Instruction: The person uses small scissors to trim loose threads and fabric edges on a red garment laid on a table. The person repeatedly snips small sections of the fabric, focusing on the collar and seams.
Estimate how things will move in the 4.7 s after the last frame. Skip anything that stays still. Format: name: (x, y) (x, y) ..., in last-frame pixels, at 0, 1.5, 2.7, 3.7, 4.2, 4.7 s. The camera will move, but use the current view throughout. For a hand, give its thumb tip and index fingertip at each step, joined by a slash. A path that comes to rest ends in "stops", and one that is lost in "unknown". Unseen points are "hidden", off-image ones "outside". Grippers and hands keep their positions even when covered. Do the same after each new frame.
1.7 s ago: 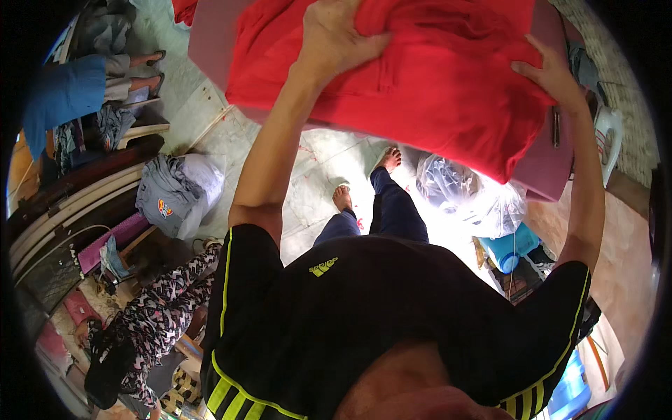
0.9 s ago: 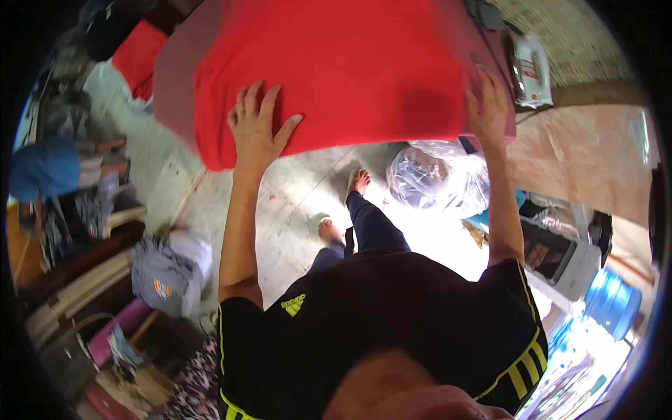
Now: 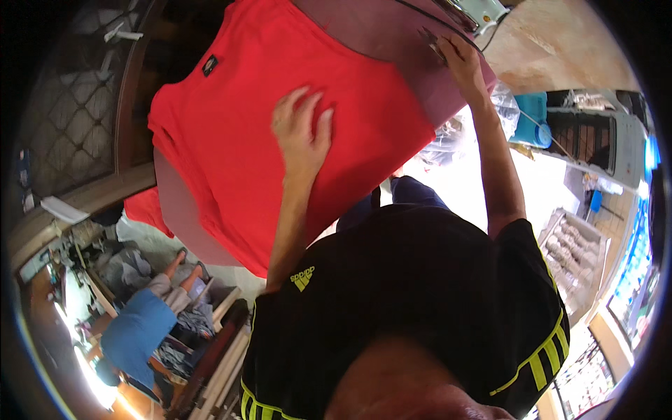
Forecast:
small metal thread snips: (433, 44) (389, 143) (380, 119) (359, 107) (377, 101) (358, 104)
left hand: (327, 112)/(317, 94) (361, 113)/(360, 106) (342, 102)/(342, 102) (341, 97)/(342, 96) (346, 98)/(341, 102) (336, 99)/(338, 99)
right hand: (439, 42)/(437, 42) (382, 148)/(392, 131) (383, 125)/(384, 115) (363, 112)/(365, 102) (379, 107)/(376, 95) (363, 107)/(362, 98)

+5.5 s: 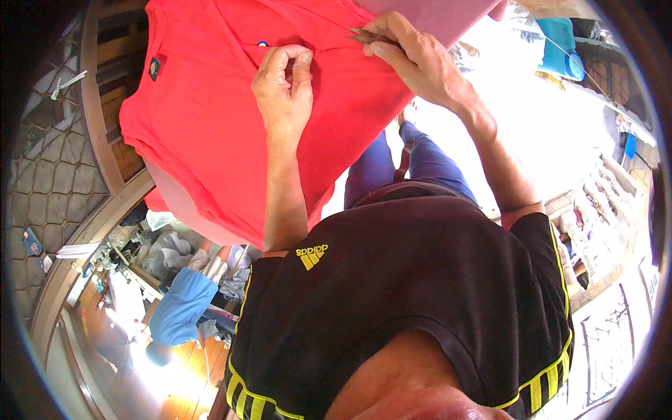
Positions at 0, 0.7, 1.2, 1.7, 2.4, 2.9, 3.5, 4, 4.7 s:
red sleeveless shirt: (250, 107) (252, 108) (250, 108) (248, 106) (248, 106) (249, 109) (265, 115) stops
small metal thread snips: (374, 38) (387, 51) (342, 52) (368, 32) (358, 38) (336, 47) (355, 28) (349, 35) (345, 40)
left hand: (310, 55)/(306, 54) (338, 45)/(336, 48) (323, 48)/(322, 51) (355, 112)/(355, 106) (313, 55)/(303, 46) (299, 57)/(300, 53) (321, 59)/(313, 46) (299, 79)/(286, 74) (333, 66)/(316, 60)
right hand: (374, 46)/(370, 34) (388, 59)/(384, 45) (351, 57)/(350, 44) (374, 40)/(366, 31) (360, 43)/(355, 33) (342, 47)/(337, 37) (357, 33)/(350, 26) (346, 45)/(339, 33) (347, 43)/(328, 39)

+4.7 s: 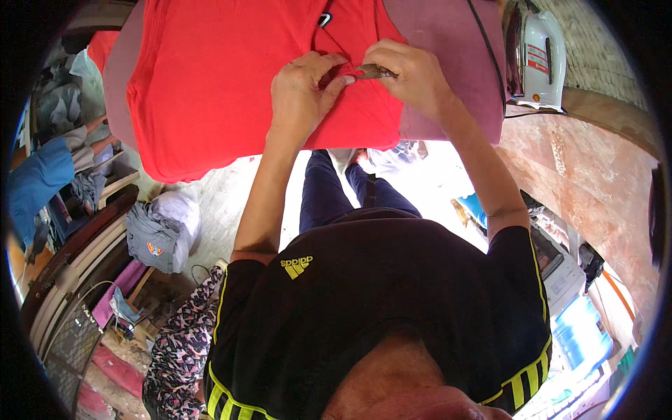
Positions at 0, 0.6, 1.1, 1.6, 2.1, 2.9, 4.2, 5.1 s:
red sleeveless shirt: (262, 61) (261, 63) (256, 65) (259, 62) (257, 64) (257, 65) (278, 56) (276, 59)
small metal thread snips: (374, 71) (365, 76) (372, 68) (380, 62) (381, 61) (390, 43) (384, 66) (387, 60)
left hand: (347, 77)/(343, 62) (338, 74)/(337, 72) (292, 82)/(299, 82) (343, 78)/(338, 63) (340, 70)/(338, 62) (304, 71)/(309, 59) (363, 60)/(371, 44) (358, 61)/(367, 44)
right hand: (372, 74)/(366, 59) (370, 81)/(369, 68) (375, 80)/(366, 65) (361, 70)/(358, 57) (362, 67)/(364, 54) (375, 47)/(377, 37) (372, 65)/(373, 51) (379, 68)/(383, 56)

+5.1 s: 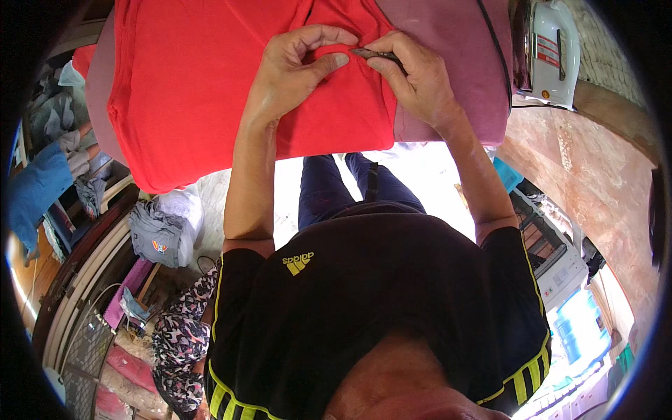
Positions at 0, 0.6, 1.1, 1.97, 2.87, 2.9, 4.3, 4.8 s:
small metal thread snips: (375, 56) (372, 53) (385, 67) (369, 67) (385, 65) (384, 65) (372, 67) (380, 47)
left hand: (343, 58)/(352, 38) (342, 61)/(345, 40) (331, 76)/(325, 71) (330, 70)/(326, 67) (327, 61)/(324, 59) (325, 61)/(322, 61) (350, 91)/(342, 79) (342, 66)/(339, 56)
right hand: (367, 65)/(370, 51) (367, 64)/(367, 43) (383, 64)/(373, 56) (374, 74)/(370, 59) (378, 73)/(373, 55) (378, 73)/(372, 56) (375, 75)/(366, 58) (358, 57)/(354, 40)

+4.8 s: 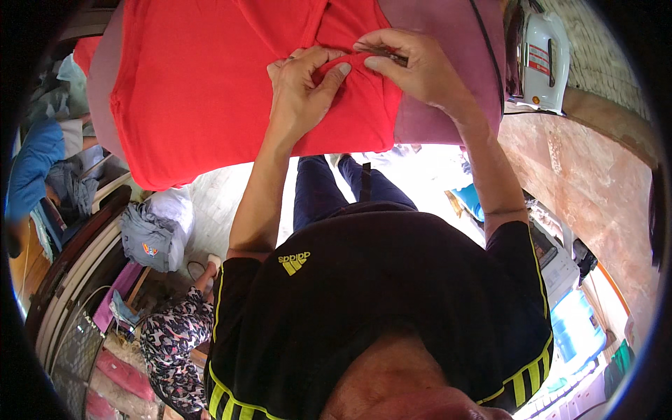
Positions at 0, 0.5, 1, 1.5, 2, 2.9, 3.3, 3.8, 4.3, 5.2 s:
red sleeveless shirt: (252, 63) (252, 64) (252, 66) (252, 69) (252, 70) (254, 67) (258, 61) (257, 60) (260, 60) (271, 58)
small metal thread snips: (385, 54) (378, 51) (364, 53) (387, 58) (400, 112) (453, 96) (403, 82) (388, 81) (438, 84) (393, 78)
left hand: (349, 70)/(345, 61) (345, 67)/(343, 58) (341, 67)/(342, 56) (329, 59)/(336, 52) (327, 69)/(325, 66) (364, 91)/(372, 72) (383, 189)/(379, 188) (368, 70)/(370, 63) (393, 87)/(396, 71) (388, 64)/(388, 63)
right hand: (365, 61)/(361, 46) (380, 57)/(378, 47) (371, 61)/(366, 52) (369, 58)/(366, 46) (388, 115)/(385, 90) (441, 88)/(447, 85) (390, 83)/(402, 71) (383, 82)/(393, 68) (424, 83)/(429, 73) (389, 81)/(396, 74)

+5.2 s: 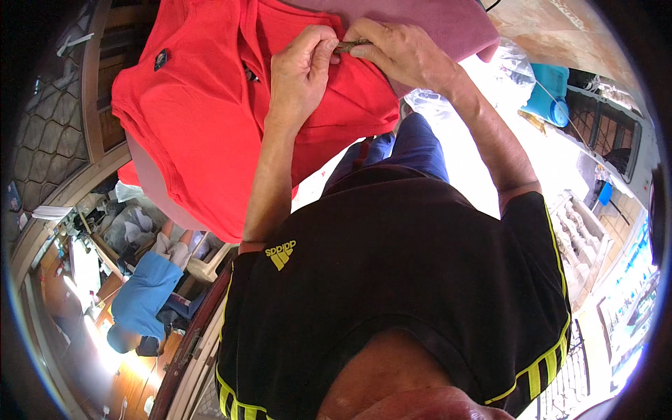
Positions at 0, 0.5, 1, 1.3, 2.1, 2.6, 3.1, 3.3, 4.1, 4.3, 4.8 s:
red sleeveless shirt: (242, 110) (241, 105) (236, 100) (238, 101) (234, 111) (237, 125) (234, 127) (237, 127) (233, 123) (243, 121) (254, 121)
small metal thread snips: (352, 46) (468, 24) (382, 12) (371, 52) (285, 40) (316, 62) (296, 71) (293, 73) (307, 30) (308, 34) (326, 49)
left hand: (335, 40)/(335, 39) outside (313, 34)/(308, 19) (309, 40)/(302, 27) (291, 93)/(280, 79) (296, 78)/(286, 78) (276, 79)/(273, 82) (278, 81)/(277, 82) (318, 159)/(305, 144) (312, 71)/(286, 65) (293, 73)/(287, 71)
right hand: (350, 52)/(353, 41) (444, 17)/(449, 2) (357, 23)/(354, 16) (362, 57)/(353, 43) (299, 36)/(269, 40) (310, 81)/(301, 54) (302, 74)/(304, 62) (297, 76)/(299, 65) (302, 44)/(283, 37) (300, 47)/(283, 41) (321, 58)/(311, 43)

